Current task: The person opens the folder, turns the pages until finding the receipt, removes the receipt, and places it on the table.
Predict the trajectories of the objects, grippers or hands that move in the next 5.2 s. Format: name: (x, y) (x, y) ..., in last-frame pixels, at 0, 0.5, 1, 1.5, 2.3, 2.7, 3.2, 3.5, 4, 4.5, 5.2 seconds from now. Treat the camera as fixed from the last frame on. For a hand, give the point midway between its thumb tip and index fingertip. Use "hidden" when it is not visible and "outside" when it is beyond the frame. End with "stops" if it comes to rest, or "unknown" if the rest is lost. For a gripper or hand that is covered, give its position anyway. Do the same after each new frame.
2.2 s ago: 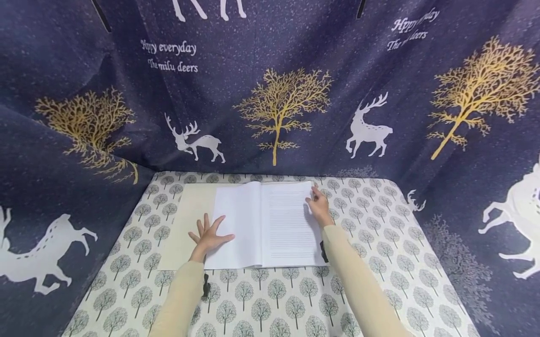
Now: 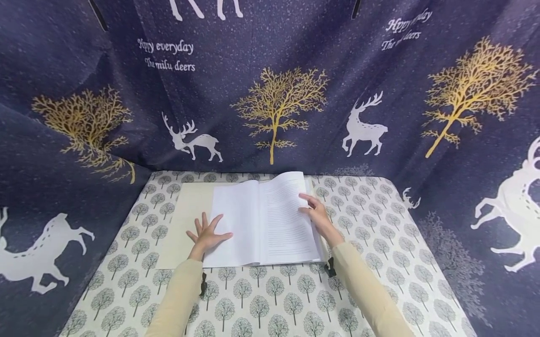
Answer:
white printed page: (285, 219) (285, 219) (285, 219) (285, 219) (285, 217) (283, 214) (274, 210) (267, 210) (256, 213) (255, 215) (250, 214)
left hand: (225, 225) (225, 225) (225, 225) (224, 226) (224, 225) (224, 221) (228, 220) (248, 203) (261, 193) (255, 196) (242, 204)
right hand: (298, 203) (297, 211) (297, 218) (297, 221) (295, 220) (286, 217) (269, 219) (263, 222) (256, 232) (250, 237) (250, 237)

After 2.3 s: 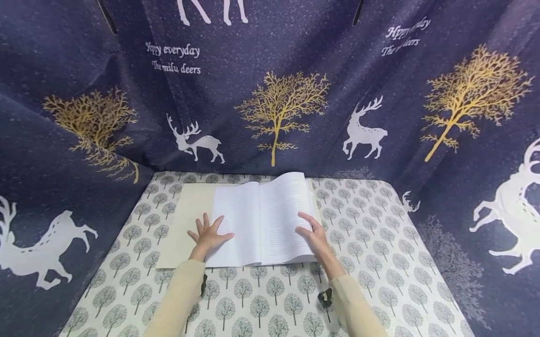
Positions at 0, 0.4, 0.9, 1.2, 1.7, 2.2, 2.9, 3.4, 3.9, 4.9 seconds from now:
white printed page: (286, 218) (284, 215) (275, 211) (268, 210) (258, 213) (256, 215) (252, 215) (250, 219) (245, 225) (244, 228)
left hand: (225, 225) (226, 221) (230, 220) (249, 203) (263, 194) (256, 197) (243, 205) (240, 209) (238, 214) (236, 221)
right hand: (296, 221) (286, 218) (271, 219) (264, 222) (257, 232) (252, 236) (251, 237) (247, 241) (249, 241) (261, 233)

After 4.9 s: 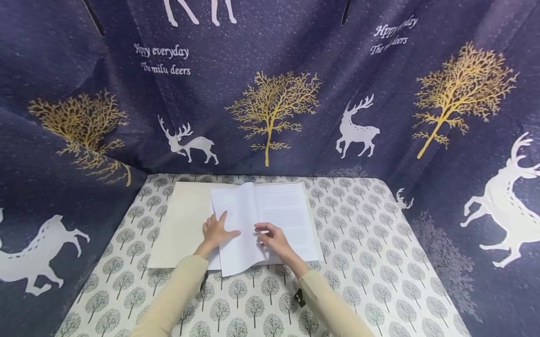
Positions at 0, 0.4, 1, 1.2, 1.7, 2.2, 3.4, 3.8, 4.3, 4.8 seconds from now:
right hand: (255, 233) (271, 220) (289, 205) (292, 204) (298, 202) (299, 200) (296, 190) (298, 193) (299, 196) (301, 206)

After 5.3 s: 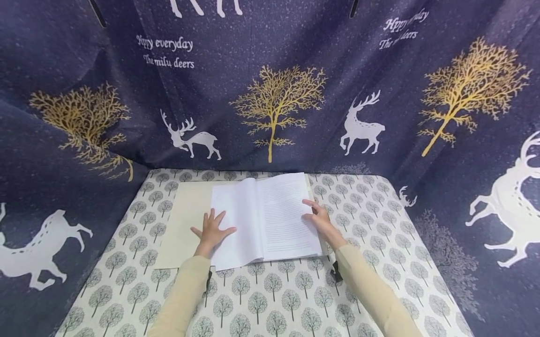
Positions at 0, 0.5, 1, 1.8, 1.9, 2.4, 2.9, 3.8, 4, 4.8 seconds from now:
white printed page: (287, 216) (286, 216) (286, 216) (285, 215) (284, 214) (279, 210) (276, 209) (255, 207) (249, 208) (243, 210)
right hand: (302, 210) (301, 216) (302, 216) (302, 216) (301, 216) (294, 214) (284, 217) (256, 216) (249, 219) (237, 224)

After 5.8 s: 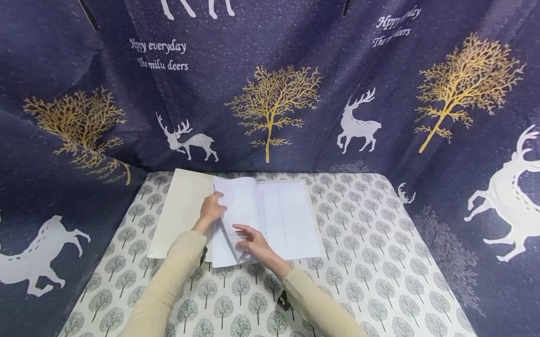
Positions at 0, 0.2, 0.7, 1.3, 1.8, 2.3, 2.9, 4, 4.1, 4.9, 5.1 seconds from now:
white page with printed table: (286, 220) (286, 220) (286, 220) (286, 220) (286, 220) (286, 220) (286, 220) (286, 220) (286, 220) (280, 207) (280, 208)
left hand: (221, 201) (220, 207) (219, 214) (214, 210) (214, 214) (214, 215) (219, 218) (218, 218) unknown
right hand: (233, 237) (232, 238) (242, 232) (260, 226) (272, 223) (287, 212) (301, 199) (302, 192) stops

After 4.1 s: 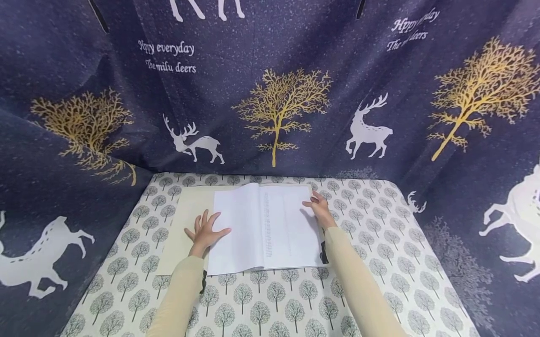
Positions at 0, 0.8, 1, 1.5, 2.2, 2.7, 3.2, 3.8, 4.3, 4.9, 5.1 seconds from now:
right hand: (308, 197) (309, 196) (309, 194) (308, 194) (307, 198) (306, 201) (306, 206) (307, 210) (304, 212) (297, 208) (292, 206)

